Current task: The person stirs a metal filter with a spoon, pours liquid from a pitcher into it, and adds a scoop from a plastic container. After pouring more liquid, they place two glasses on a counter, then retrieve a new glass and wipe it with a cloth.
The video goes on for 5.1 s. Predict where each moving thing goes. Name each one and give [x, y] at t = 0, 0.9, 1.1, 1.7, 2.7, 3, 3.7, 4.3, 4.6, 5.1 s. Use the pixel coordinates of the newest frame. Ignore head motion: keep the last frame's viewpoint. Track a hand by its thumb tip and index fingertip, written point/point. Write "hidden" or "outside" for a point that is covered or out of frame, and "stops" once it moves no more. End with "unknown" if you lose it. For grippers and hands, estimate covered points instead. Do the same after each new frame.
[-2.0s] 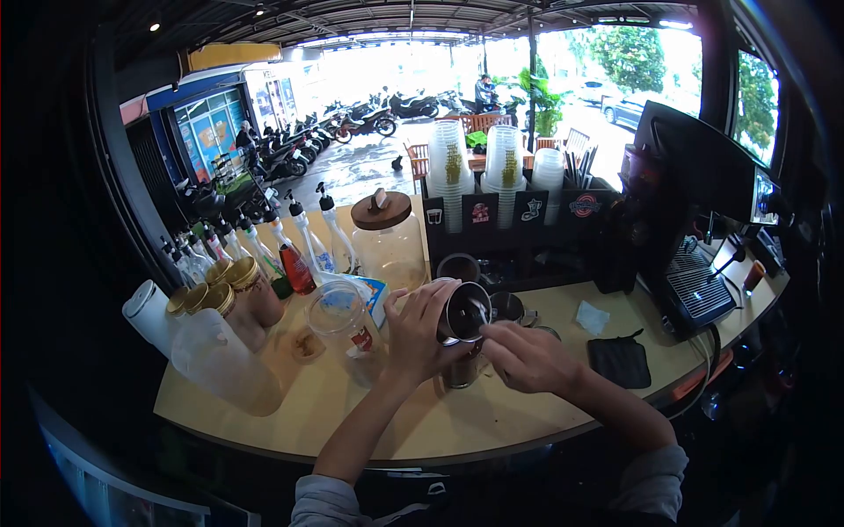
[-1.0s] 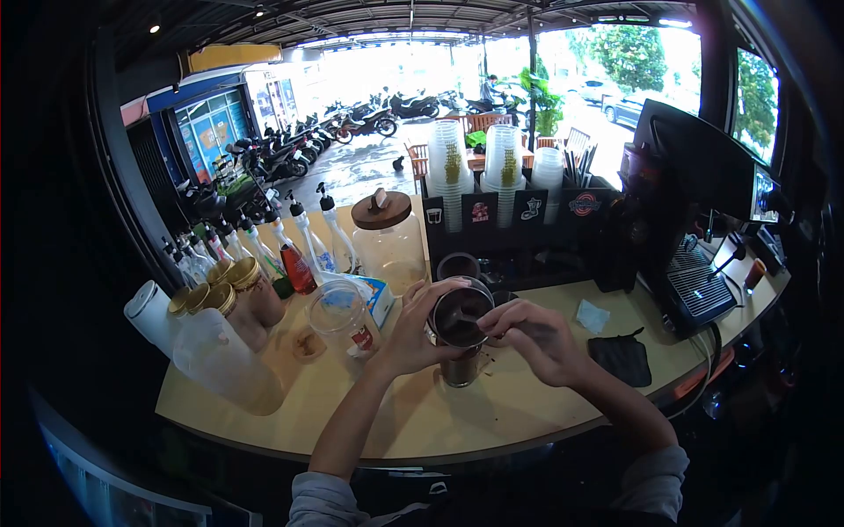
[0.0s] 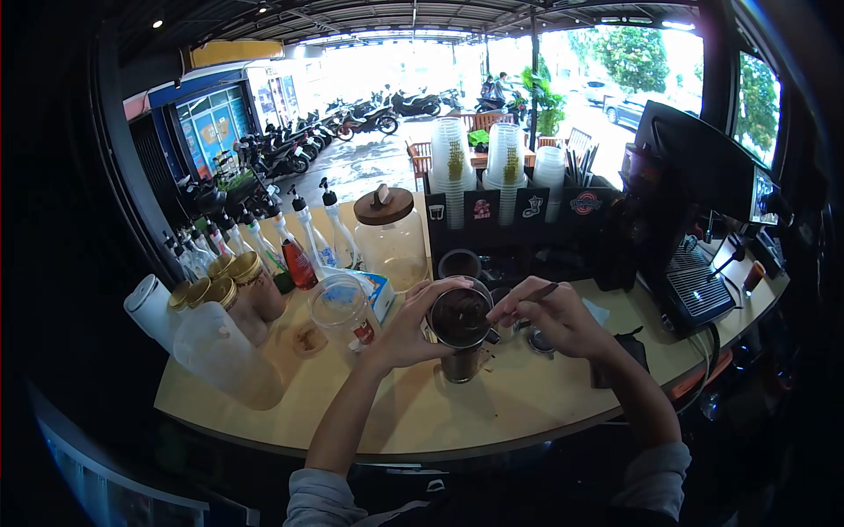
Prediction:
metal spoon: [517, 303] [511, 295] [516, 295] [517, 285] [502, 283] [503, 282] [507, 276] [491, 269] [493, 279] [499, 273]
right hand: [518, 301]/[503, 309] [517, 283]/[505, 288] [524, 279]/[509, 284] [519, 275]/[505, 280] [507, 263]/[499, 271] [505, 266]/[495, 272] [506, 266]/[497, 274] [489, 265]/[481, 273] [499, 263]/[489, 270] [498, 263]/[490, 270]

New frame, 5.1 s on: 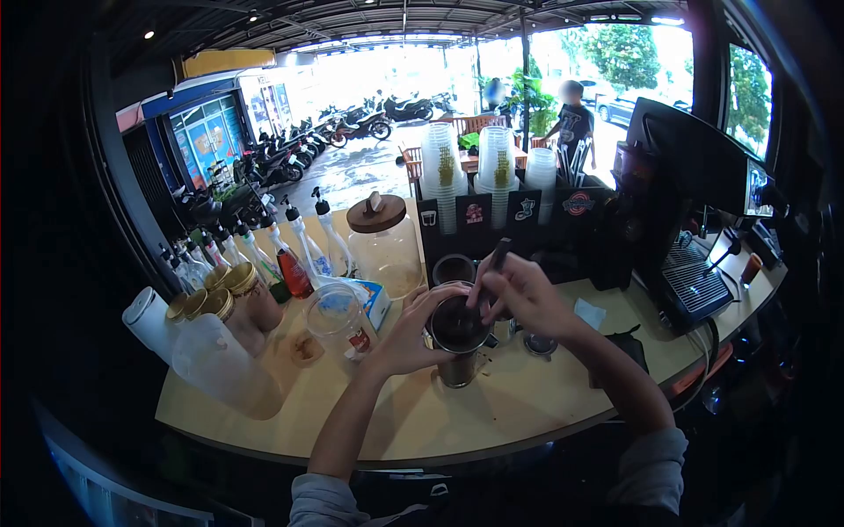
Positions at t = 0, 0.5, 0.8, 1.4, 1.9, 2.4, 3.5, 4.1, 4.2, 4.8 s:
metal spoon: [491, 278] [463, 292] [464, 285] [478, 279] [479, 278] [445, 283] [483, 291] [507, 295] stops
left hand: [459, 355]/[464, 286] [457, 357]/[457, 291] [456, 355]/[455, 287] [461, 352]/[454, 286] [463, 349]/[454, 282] [460, 354]/[456, 289] [465, 350]/[457, 285] [468, 339]/[447, 281] [469, 340]/[445, 285] [461, 340]/[437, 288]
right hand: [489, 269]/[482, 276] [468, 289]/[465, 296] [467, 280]/[463, 288] [485, 261]/[476, 268] [482, 267]/[475, 269] [449, 288]/[458, 291] [479, 280]/[474, 276] [514, 278]/[518, 267] [513, 281]/[516, 271] [532, 285]/[533, 280]

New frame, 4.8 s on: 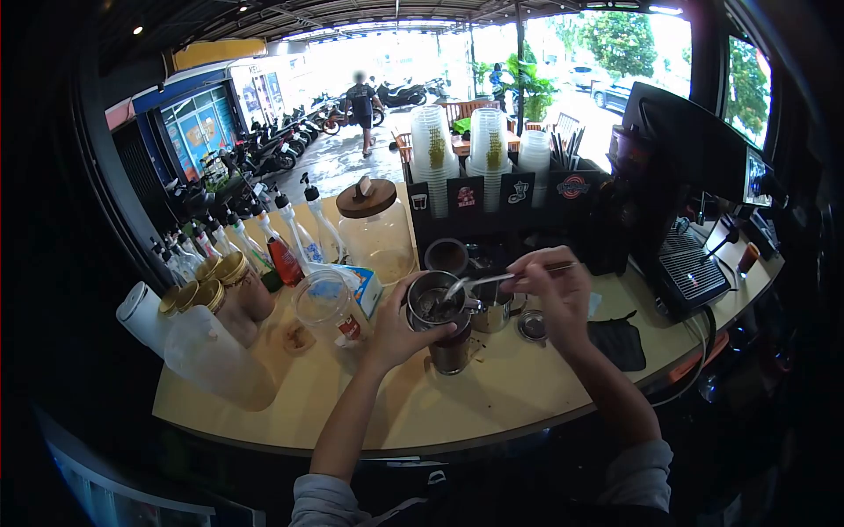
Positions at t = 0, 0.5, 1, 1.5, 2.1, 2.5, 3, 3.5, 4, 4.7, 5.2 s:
metal spoon: [498, 278] [503, 344] [499, 357] stops
stainless steel pitcher: [489, 308] [489, 308] [489, 308] [489, 300] [491, 247] [472, 231] [460, 224] [454, 222] [452, 223] [460, 223] [454, 227]
right hand: [525, 269]/[526, 264] [522, 348]/[519, 344] [517, 364]/[513, 355] [514, 301]/[515, 304] [532, 237]/[537, 244] [504, 217]/[517, 219] [486, 220]/[501, 217] [477, 220]/[492, 212] [477, 218]/[490, 207] [482, 215]/[501, 207] [479, 220]/[493, 209]

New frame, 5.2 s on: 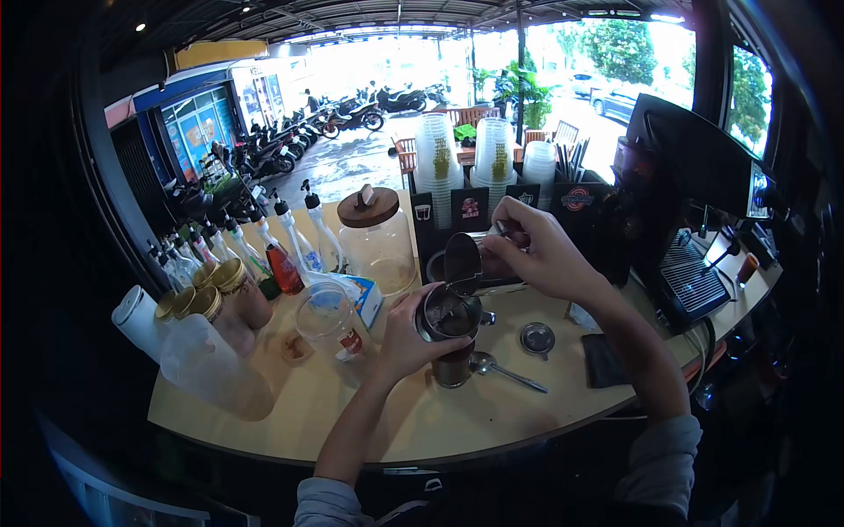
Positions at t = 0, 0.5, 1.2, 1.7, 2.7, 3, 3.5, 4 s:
metal coffee filter cup: [450, 314] [444, 306] [440, 308] [441, 309] [438, 299] [435, 297] [440, 302] [443, 307]
stainless steel pitcher: [481, 261] [485, 262] [491, 261] [489, 260] [507, 290] [497, 310] [485, 315] [484, 315]
left hand: [467, 337]/[439, 283] [460, 331]/[432, 273] [453, 336]/[431, 276] [455, 339]/[433, 280] [449, 322]/[424, 270] [450, 319]/[420, 273] [459, 324]/[425, 276] [461, 326]/[430, 283]
right hand: [489, 237]/[503, 225] [492, 240]/[508, 229] [497, 237]/[511, 226] [491, 233]/[510, 228] [521, 263]/[529, 270] [513, 289]/[518, 295] [504, 305]/[510, 310] [543, 328]/[549, 311]

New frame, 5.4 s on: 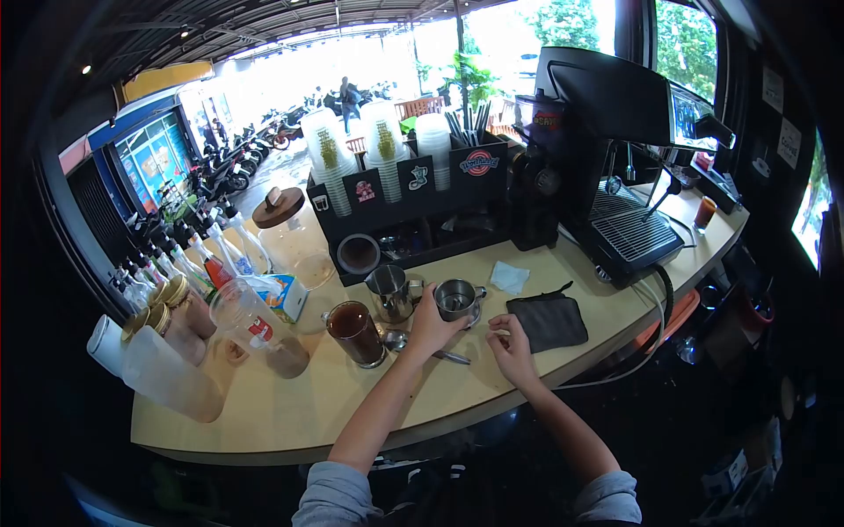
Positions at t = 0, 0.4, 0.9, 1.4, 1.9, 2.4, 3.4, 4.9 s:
glass mug of coffee: [356, 333] [356, 333] [354, 332] [355, 337] [375, 362] [456, 432] [732, 380] [718, 228]
left hand: [469, 314]/[435, 280] [359, 332]/[351, 315] [310, 341]/[309, 326] [307, 347]/[307, 331] [328, 347]/[339, 330] [413, 382]/[428, 399] [724, 345]/[721, 358] [710, 217]/[710, 225]
right hand: [488, 331]/[493, 321] [425, 349]/[431, 320] [344, 354]/[359, 311] [344, 354]/[352, 316] [365, 385]/[375, 335] [435, 461]/[467, 405] [726, 410]/[742, 373] [712, 226]/[710, 210]

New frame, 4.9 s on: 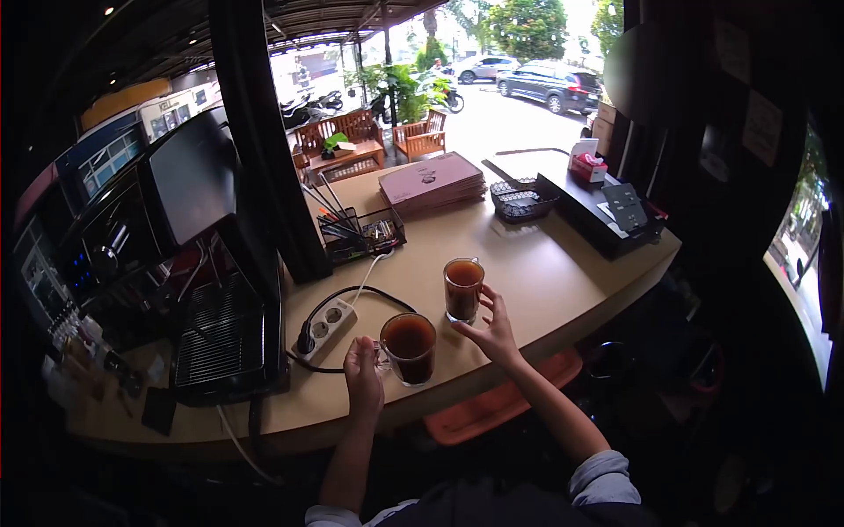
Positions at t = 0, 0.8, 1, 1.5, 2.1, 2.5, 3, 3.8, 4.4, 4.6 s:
glass mug of coffee: [409, 348] [437, 294] [437, 285] stops
glass mug of coffee: [463, 290] [470, 284] [477, 280] [475, 277] [474, 273] [475, 275] [480, 279] [472, 271] stops
left hand: [361, 331]/[370, 346] [401, 296]/[411, 310] [407, 286]/[414, 299] [411, 280]/[415, 287] [418, 286]/[422, 289] [418, 286]/[424, 290] [427, 295]/[418, 284] [430, 300]/[420, 286] [434, 302]/[420, 286] [435, 320]/[413, 300]
right hand: [453, 323]/[483, 282] [462, 298]/[476, 272] [470, 293]/[483, 265] [467, 293]/[479, 263] [494, 252]/[490, 239] [506, 259]/[501, 258] [488, 295]/[484, 295] [460, 289]/[462, 287] [459, 291]/[461, 287] [468, 308]/[471, 294]

